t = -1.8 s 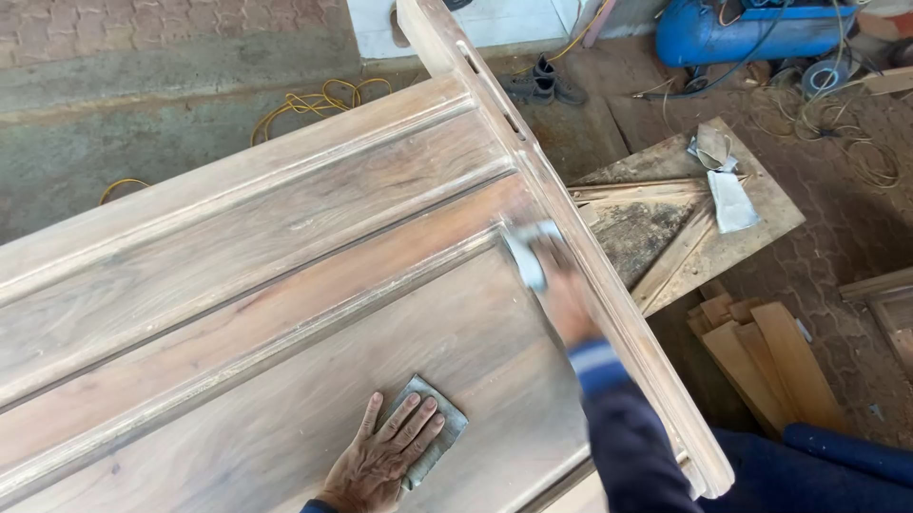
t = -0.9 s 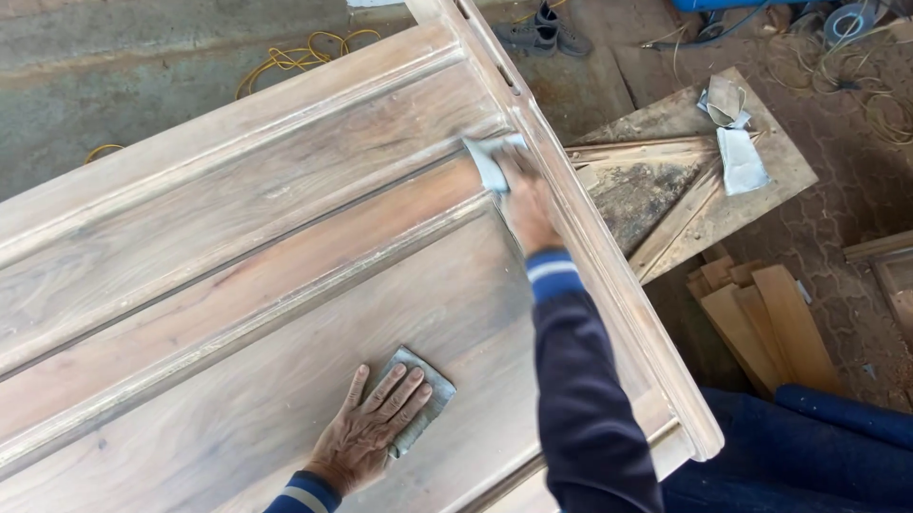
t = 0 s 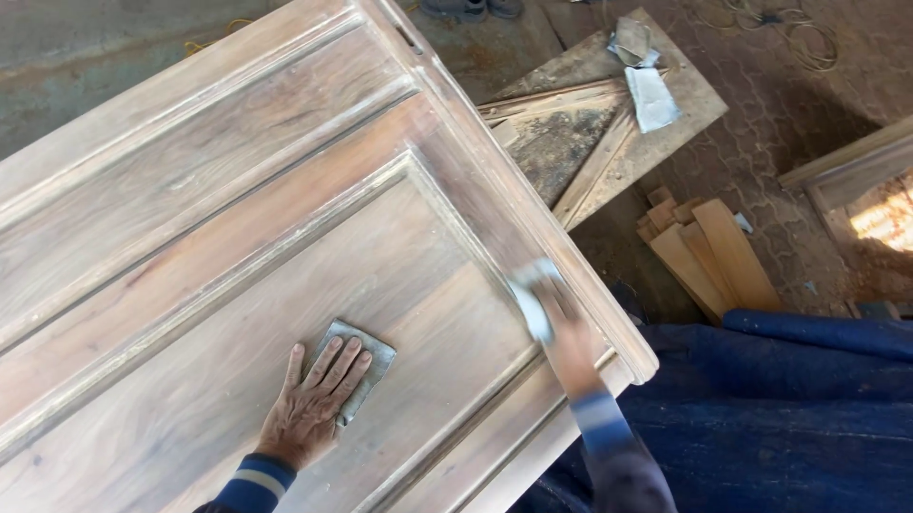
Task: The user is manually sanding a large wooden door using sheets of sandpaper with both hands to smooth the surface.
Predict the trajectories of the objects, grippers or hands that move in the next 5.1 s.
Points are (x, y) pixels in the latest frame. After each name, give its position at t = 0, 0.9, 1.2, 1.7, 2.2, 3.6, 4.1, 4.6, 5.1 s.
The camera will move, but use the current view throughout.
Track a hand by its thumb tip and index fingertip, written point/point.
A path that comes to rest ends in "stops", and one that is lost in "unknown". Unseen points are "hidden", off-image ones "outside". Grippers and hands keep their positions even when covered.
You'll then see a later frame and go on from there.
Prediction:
worn gray folded sandpaper: (355, 363) (359, 361) (357, 357) (280, 400) (268, 400) (268, 410) (269, 415) stops
light blue folded sandpaper: (538, 296) (451, 182) (567, 328) (430, 391) (478, 355) (490, 338) (459, 325) (410, 331) (329, 370)
left hand: (352, 403)/(374, 352) (353, 404)/(369, 353) (351, 404)/(372, 347) (290, 431)/(290, 388) (288, 427)/(284, 384) (286, 439)/(282, 395) (285, 442)/(281, 397) stops
right hand: (537, 320)/(534, 283) (472, 215)/(457, 176) (566, 340)/(567, 313) (447, 412)/(433, 382) (474, 385)/(487, 347) (471, 367)/(491, 323) (440, 348)/(457, 302) (396, 380)/(379, 353) (335, 383)/(307, 370)

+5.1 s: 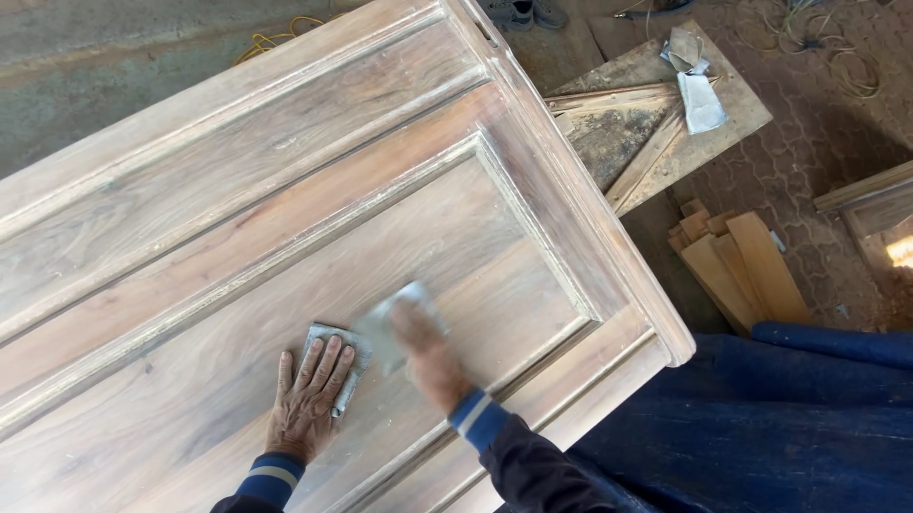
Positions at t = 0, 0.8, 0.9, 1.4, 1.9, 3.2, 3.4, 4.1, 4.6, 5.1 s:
worn gray folded sandpaper: (335, 363) (339, 365) (341, 366) (339, 365) (337, 388) (259, 480) (252, 485) (248, 493) (246, 482) (429, 457)
light blue folded sandpaper: (399, 322) (484, 215) (394, 268) (351, 281) (298, 329) (547, 367) (346, 486) (408, 402) (430, 494) (525, 403)
left hand: (348, 394)/(350, 349) (350, 398)/(354, 347) (342, 405)/(352, 352) (350, 399)/(352, 353) (354, 398)/(354, 357) (284, 498)/(279, 458) outside/(263, 472) outside/(260, 478) (264, 509)/(258, 467) (422, 496)/(446, 451)
right hand: (401, 336)/(384, 317) (472, 237)/(469, 206) (408, 293)/(385, 258) (351, 301)/(336, 276) (337, 315)/(297, 303) (524, 394)/(516, 361) (361, 506)/(338, 481) (432, 425)/(409, 393) outside/(424, 481) (522, 407)/(527, 386)

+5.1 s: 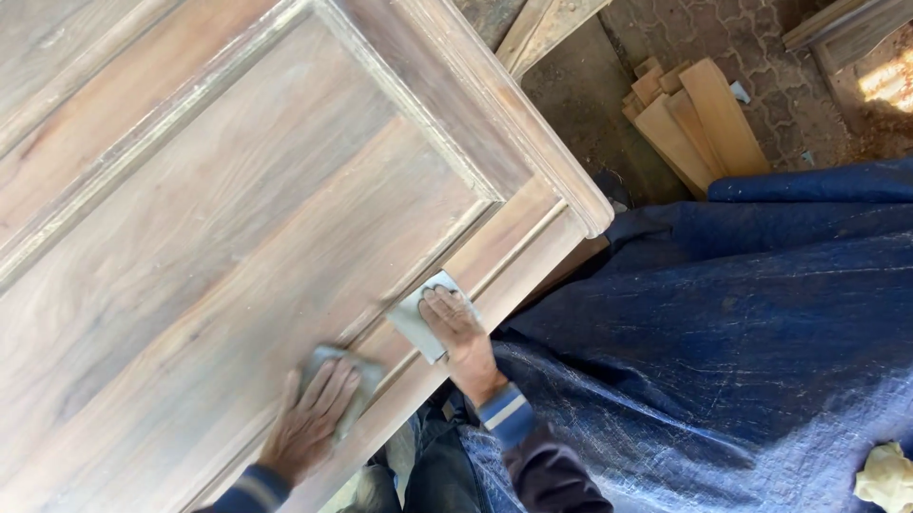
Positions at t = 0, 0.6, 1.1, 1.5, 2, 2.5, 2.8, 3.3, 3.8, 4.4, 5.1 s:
worn gray folded sandpaper: (342, 385) (362, 385) (310, 438) (303, 451) (302, 447) (320, 434) (327, 439) outside outside outside (511, 339)
light blue folded sandpaper: (429, 315) (477, 275) (540, 219) (450, 305) (408, 370) (378, 376) (516, 279) (286, 479) outside outside (579, 267)
left hand: (342, 423)/(358, 376) (350, 418)/(383, 387) (308, 472)/(323, 434) (306, 479)/(318, 443) (300, 474)/(314, 438) (321, 476)/(334, 431) (318, 468)/(343, 436) outside outside outside (496, 366)/(527, 333)
right hand: (429, 320)/(428, 297) (450, 307)/(474, 262) (547, 232)/(540, 203) (439, 338)/(433, 299) (417, 377)/(410, 349) (378, 390)/(363, 372) (507, 285)/(507, 264) (317, 490)/(275, 478) outside outside/(313, 496) (571, 276)/(573, 259)

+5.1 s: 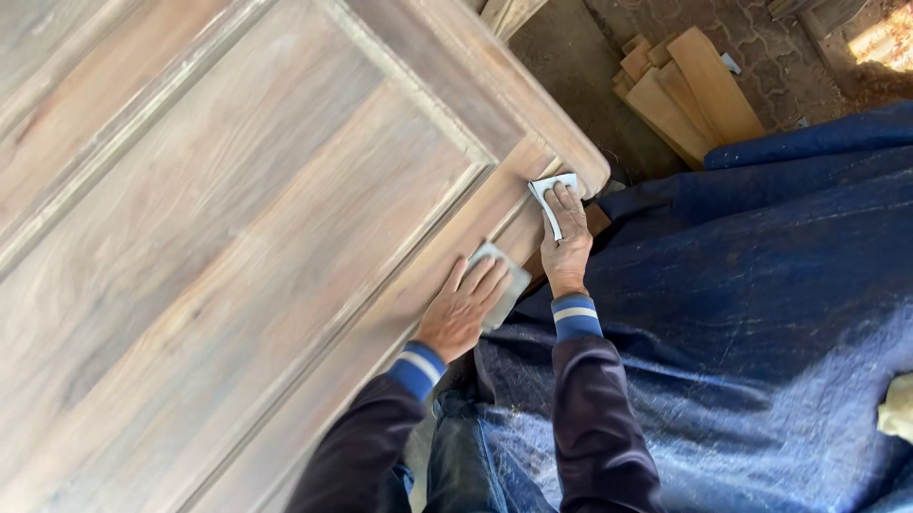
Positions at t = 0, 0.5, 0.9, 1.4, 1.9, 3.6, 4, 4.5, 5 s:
worn gray folded sandpaper: (494, 282) (369, 301) (366, 298) (360, 300) (388, 259) hidden (398, 248) (388, 219) (475, 226)
light blue folded sandpaper: (553, 201) (516, 255) (465, 270) (510, 183) outside (91, 114) (249, 4) (444, 133) (404, 151)
left hand: (482, 311)/(508, 274) (376, 332)/(377, 287) (378, 332)/(375, 284) (377, 330)/(370, 284) (411, 288)/(387, 238) unknown
right hand: (547, 211)/(547, 194) (503, 259)/(522, 240) (469, 277)/(481, 250) (510, 201)/(502, 174) (324, 3)/outside (119, 116)/(69, 102) (281, 10)/(226, 4) (451, 129)/(423, 128) (405, 132)/(386, 165)

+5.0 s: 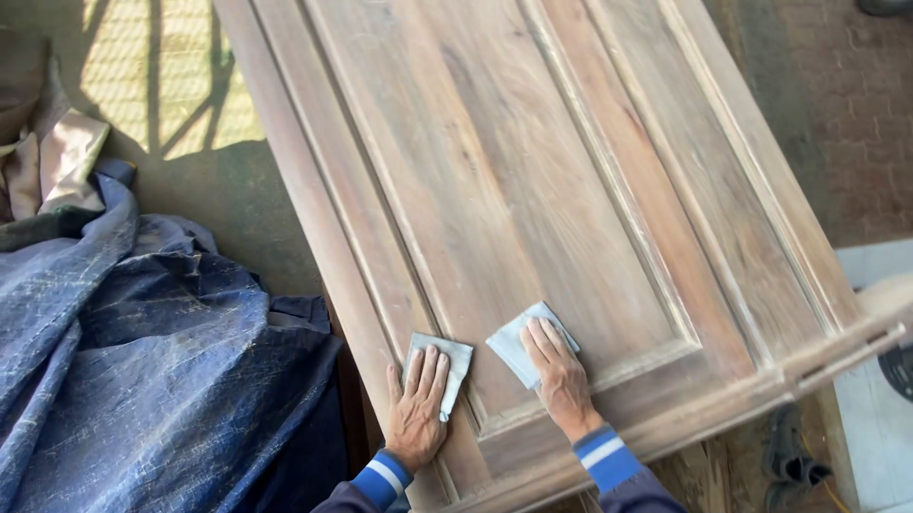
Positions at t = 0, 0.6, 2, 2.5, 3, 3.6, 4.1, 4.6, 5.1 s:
worn gray folded sandpaper: (438, 370) (353, 288) (365, 332) (369, 334) (367, 333) (371, 335) (471, 347) (460, 139) (488, 278)
light blue folded sandpaper: (529, 343) (457, 325) (507, 336) (436, 141) (469, 138) (535, 233) (604, 295) (647, 354) (514, 114)
left hand: (437, 402)/(441, 348) (367, 314)/(353, 266) (380, 360)/(367, 319) (388, 360)/(372, 324) (391, 357)/(369, 324) (394, 355)/(374, 325) (462, 374)/(469, 329) (470, 177)/(469, 132) (487, 316)/(497, 268)
right hand: (544, 352)/(525, 322) (465, 330)/(444, 294) (500, 342)/(488, 310) (450, 162)/(427, 141) (471, 175)/(459, 140) (533, 248)/(523, 217) (615, 310)/(594, 274) (646, 371)/(639, 338) (522, 149)/(509, 113)

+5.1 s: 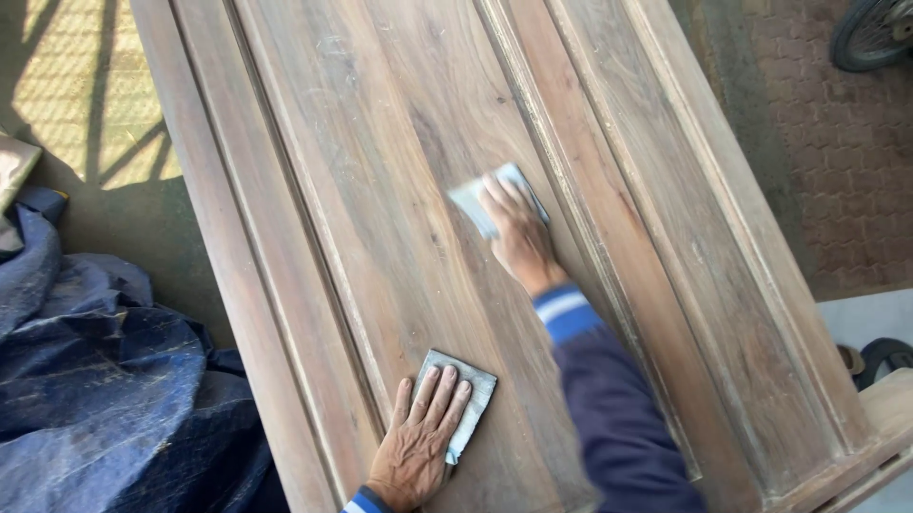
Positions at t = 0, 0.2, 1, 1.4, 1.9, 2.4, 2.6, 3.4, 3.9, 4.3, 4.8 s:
worn gray folded sandpaper: (455, 396) (455, 398) (446, 385) (551, 246) (559, 241) (450, 368) (449, 368) (449, 364) (452, 356) (450, 342) (632, 432)
light blue folded sandpaper: (495, 201) (488, 206) (565, 305) (608, 463) (619, 466) (545, 261) (514, 162) (521, 193) (510, 156) (573, 347) outside
left hand: (450, 443)/(466, 386) (445, 445)/(463, 386) (441, 418)/(459, 359) (552, 292)/(562, 239) (556, 289)/(575, 241) (452, 407)/(457, 350) (449, 406)/(459, 350) (456, 402)/(461, 345) (452, 397)/(460, 341) (457, 374)/(462, 320) (617, 473)/(642, 418)
right hand: (503, 238)/(490, 201) (499, 235)/(478, 202) (572, 324)/(554, 286) (600, 480)/(605, 443) (612, 492)/(612, 453) (534, 287)/(543, 243) (521, 181)/(514, 149) (523, 216)/(518, 179) (517, 171)/(513, 144) (579, 367)/(569, 327) outside/(638, 501)

